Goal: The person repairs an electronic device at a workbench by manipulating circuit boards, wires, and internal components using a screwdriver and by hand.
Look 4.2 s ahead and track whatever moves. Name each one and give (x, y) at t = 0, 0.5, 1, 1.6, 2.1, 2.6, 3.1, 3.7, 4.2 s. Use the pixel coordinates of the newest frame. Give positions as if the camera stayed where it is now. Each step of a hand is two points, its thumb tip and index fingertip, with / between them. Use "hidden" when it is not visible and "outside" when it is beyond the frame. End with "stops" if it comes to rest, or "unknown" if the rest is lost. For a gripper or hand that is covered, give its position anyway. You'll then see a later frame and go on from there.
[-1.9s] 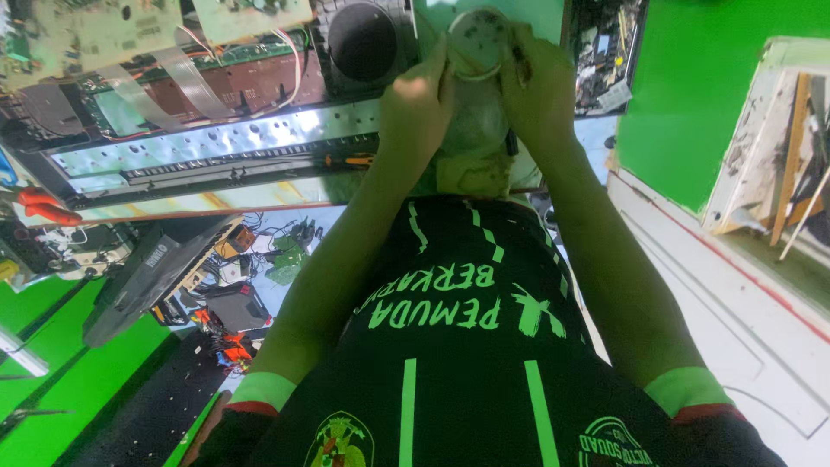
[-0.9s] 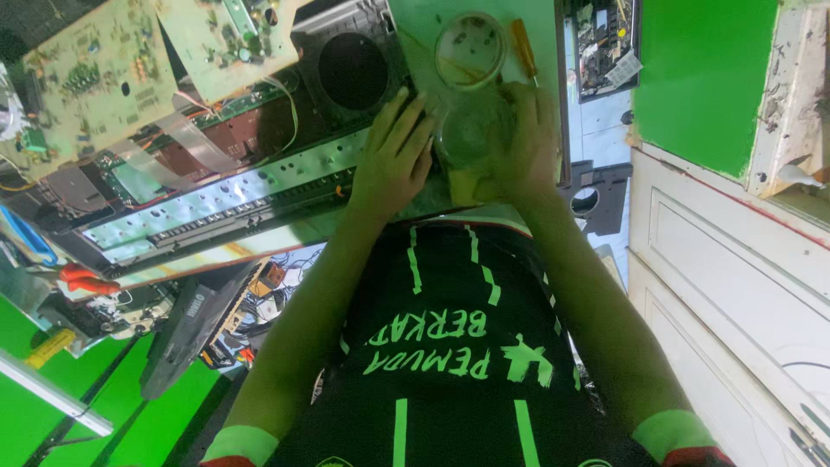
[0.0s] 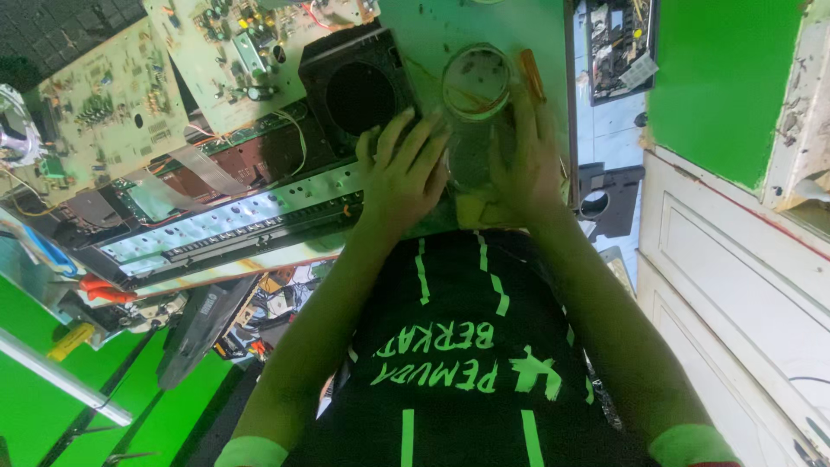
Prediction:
small round container of screws: (476, 82) (462, 92) (466, 94) (468, 101) (458, 101) (455, 107) (457, 112) (461, 113) (456, 93)
left hand: (441, 154)/(443, 131) (457, 139)/(430, 90) (453, 138)/(426, 91) (459, 141)/(436, 93) (452, 137)/(433, 93) (449, 134)/(432, 90) (446, 132)/(432, 97) (457, 120)/(430, 98) (435, 116)/(412, 84)
right hand: (496, 128)/(521, 79) (481, 132)/(509, 77) (476, 132)/(512, 84) (482, 132)/(491, 105) (480, 134)/(485, 95) (475, 135)/(476, 95) (475, 139)/(481, 101) (478, 126)/(475, 114) (477, 127)/(477, 96)

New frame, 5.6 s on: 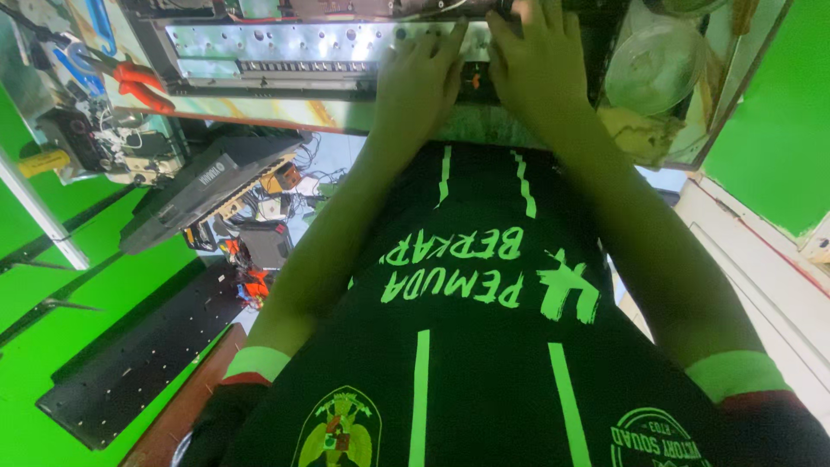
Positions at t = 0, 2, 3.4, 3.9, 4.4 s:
left hand: (457, 61)/(460, 18) (464, 17)/(468, 4) (438, 69)/(440, 14) (447, 67)/(450, 10) (415, 35)/(407, 19)

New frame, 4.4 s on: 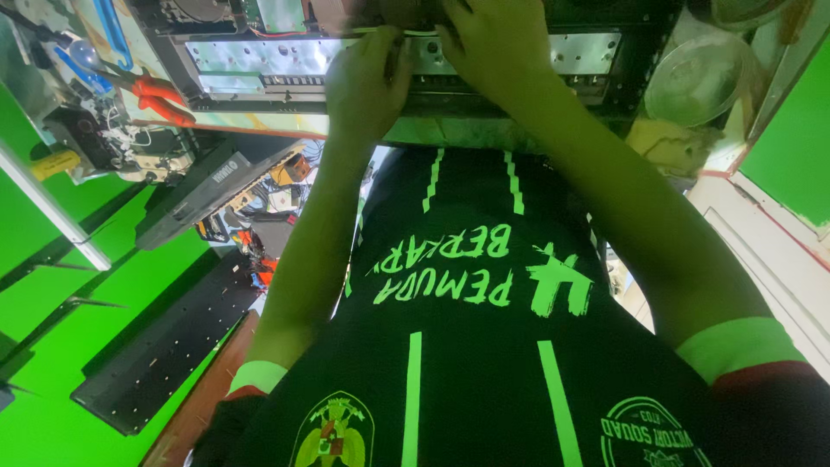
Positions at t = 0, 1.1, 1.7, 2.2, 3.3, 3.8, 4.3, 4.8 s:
left hand: (410, 46)/(401, 29) (409, 46)/(407, 27) (418, 42)/outside (398, 53)/outside (377, 16)/(378, 5) (381, 14)/outside (370, 31)/outside (367, 50)/(378, 2)
right hand: (448, 29)/(453, 3) (482, 22)/outside (498, 46)/outside (449, 50)/outside (427, 25)/(444, 42) (419, 7)/(440, 28) unknown

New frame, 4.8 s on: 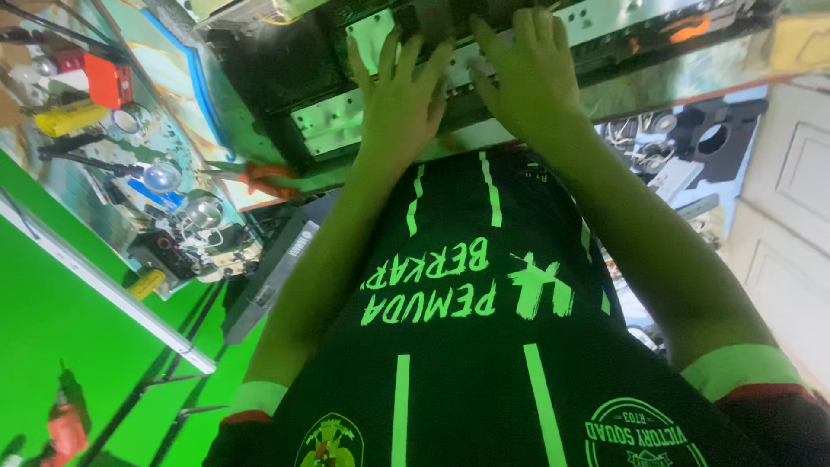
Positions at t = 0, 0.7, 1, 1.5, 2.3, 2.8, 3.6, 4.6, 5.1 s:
left hand: (440, 87)/(447, 43) (458, 96)/(448, 39) (453, 97)/(444, 44) (423, 93)/(417, 74) (424, 76)/(426, 45) (418, 75)/(412, 54) (406, 88)/(397, 83) (335, 139)/(331, 133) (354, 150)/(349, 138)
right hand: (482, 71)/(483, 24) (465, 84)/(453, 17) (456, 74)/(446, 9) (468, 75)/(467, 49) (462, 62)/(478, 60) unknown

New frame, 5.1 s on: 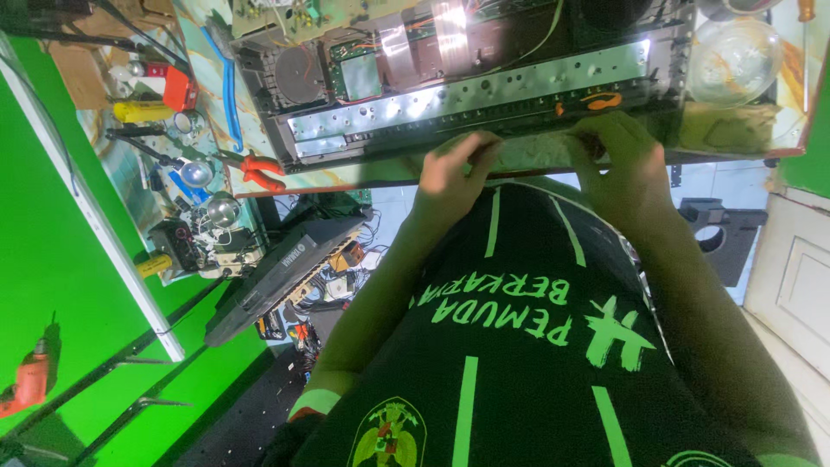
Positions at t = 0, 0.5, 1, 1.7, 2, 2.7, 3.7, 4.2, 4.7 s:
tiny screw: hidden hidden hidden hidden hidden hidden hidden (537, 103) (483, 187)
left hand: (499, 155)/(497, 144) (561, 123)/(558, 112) (566, 81)/(567, 61) (563, 17)/(560, 3) (567, 17)/outside (570, 20)/outside (561, 8)/(563, 3) (526, 107)/(539, 100) (477, 187)/(480, 178)
right hand: (569, 146)/(578, 135) (644, 127)/(656, 106) (664, 69)/(679, 49) (648, 19)/outside outside (576, 21)/(590, 8) outside (546, 101)/(540, 88) (507, 205)/(488, 184)

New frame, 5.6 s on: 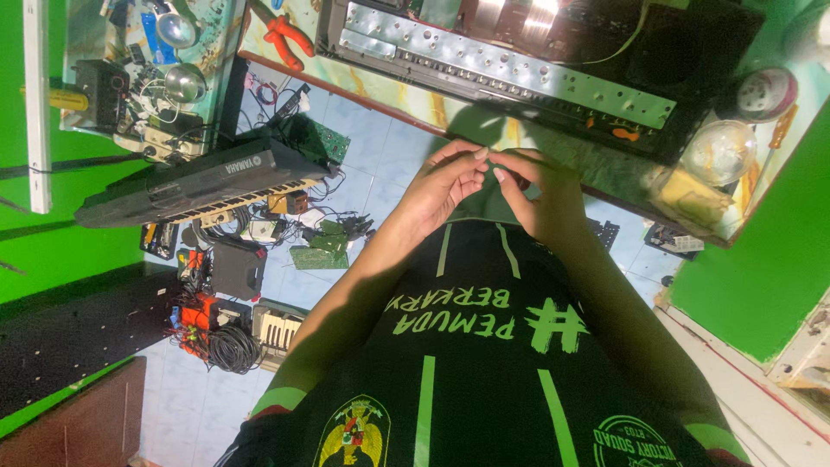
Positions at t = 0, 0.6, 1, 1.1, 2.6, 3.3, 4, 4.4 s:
tiny screw: (486, 154) (498, 129) (495, 114) (487, 105) (517, 87) (519, 85) (526, 76) hidden
left hand: (478, 154)/(484, 152) (488, 128)/(493, 124) (484, 115)/(492, 108) (478, 105)/(487, 103) (501, 83)/(513, 84) (501, 82)/(513, 82) (507, 76)/(517, 82) (511, 75)/(515, 77)
right hand: (501, 174)/(493, 151) (514, 149)/(504, 124) (513, 137)/(500, 111) (506, 132)/(493, 106) (529, 122)/(527, 92) (526, 120)/(528, 90) (532, 112)/(538, 80) (581, 112)/(588, 97)

